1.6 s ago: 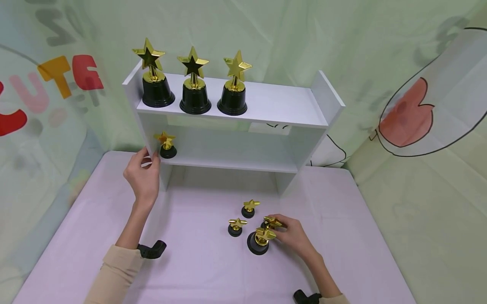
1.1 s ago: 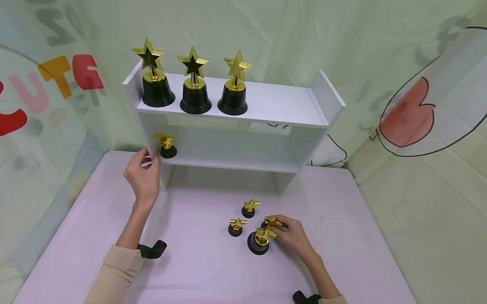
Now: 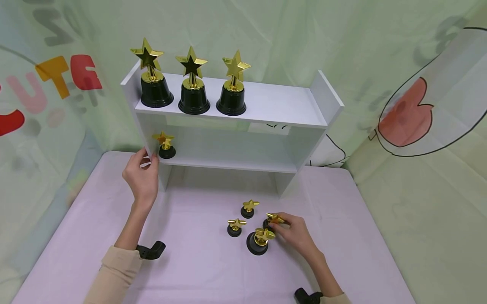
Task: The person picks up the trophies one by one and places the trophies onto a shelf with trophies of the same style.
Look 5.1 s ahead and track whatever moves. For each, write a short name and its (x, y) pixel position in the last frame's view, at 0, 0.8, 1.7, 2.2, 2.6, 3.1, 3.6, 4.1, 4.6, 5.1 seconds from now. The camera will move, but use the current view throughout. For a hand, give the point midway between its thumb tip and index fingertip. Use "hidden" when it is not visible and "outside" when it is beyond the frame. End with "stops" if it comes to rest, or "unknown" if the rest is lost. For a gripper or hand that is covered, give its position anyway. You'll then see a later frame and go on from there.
small gold star trophy: (272, 221) (278, 208) (278, 193) (280, 177) (275, 171) (261, 163) (243, 159) (221, 159) (206, 152) (195, 149)
right hand: (281, 221) (287, 208) (289, 195) (291, 180) (285, 174) (272, 166) (254, 162) (231, 160) (216, 153) (205, 148)

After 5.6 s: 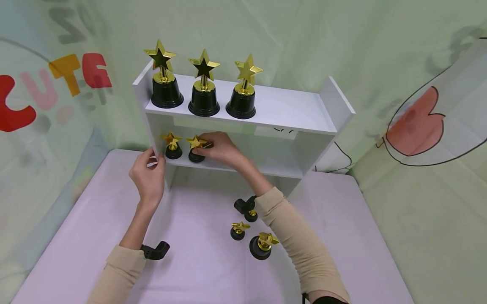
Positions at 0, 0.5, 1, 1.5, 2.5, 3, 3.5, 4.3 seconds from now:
right hand: (205, 148) (204, 150) (204, 147) (216, 149) (258, 177) (270, 202) (272, 227) (274, 242)

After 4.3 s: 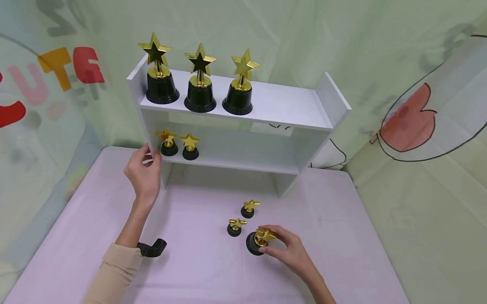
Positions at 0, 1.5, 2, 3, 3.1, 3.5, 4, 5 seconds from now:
large gold star trophy: (259, 241) (260, 241) (265, 239) (270, 209) (272, 205) (280, 182) (290, 164) (294, 111)
right hand: (271, 237) (270, 240) (275, 238) (281, 210) (283, 206) (291, 185) (300, 167) (304, 119)

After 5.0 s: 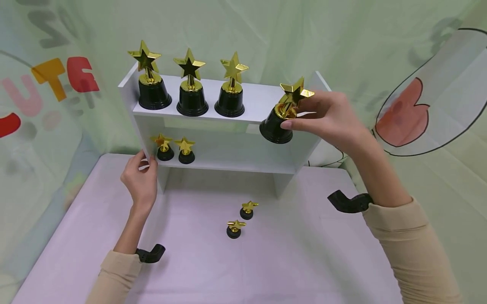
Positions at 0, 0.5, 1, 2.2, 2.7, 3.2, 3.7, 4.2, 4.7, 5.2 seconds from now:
large gold star trophy: (285, 111) (276, 92) (270, 91) stops
right hand: (295, 118) (287, 99) (279, 97) (292, 104) (303, 120) (301, 147) (293, 166) (282, 184) (273, 195) (267, 200)

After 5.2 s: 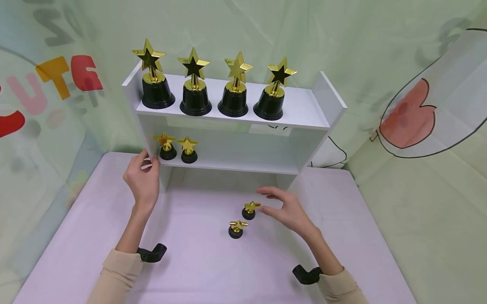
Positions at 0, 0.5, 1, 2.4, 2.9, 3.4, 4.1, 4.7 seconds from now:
small gold star trophy: (250, 210) (250, 210) (250, 210) (254, 210) (256, 205) (250, 200) (237, 180) (224, 164)
right hand: (270, 200) (265, 203) (262, 205) (265, 206) (268, 202) (262, 196) (250, 176) (236, 159)

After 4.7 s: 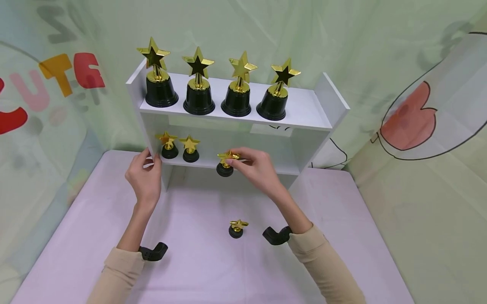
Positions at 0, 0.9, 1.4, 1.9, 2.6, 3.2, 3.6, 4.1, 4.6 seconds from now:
small gold star trophy: (226, 164) (212, 152) stops
right hand: (238, 158) (222, 145) (224, 145) (238, 148) (258, 173) (258, 208) (253, 221) (250, 227) (248, 226)

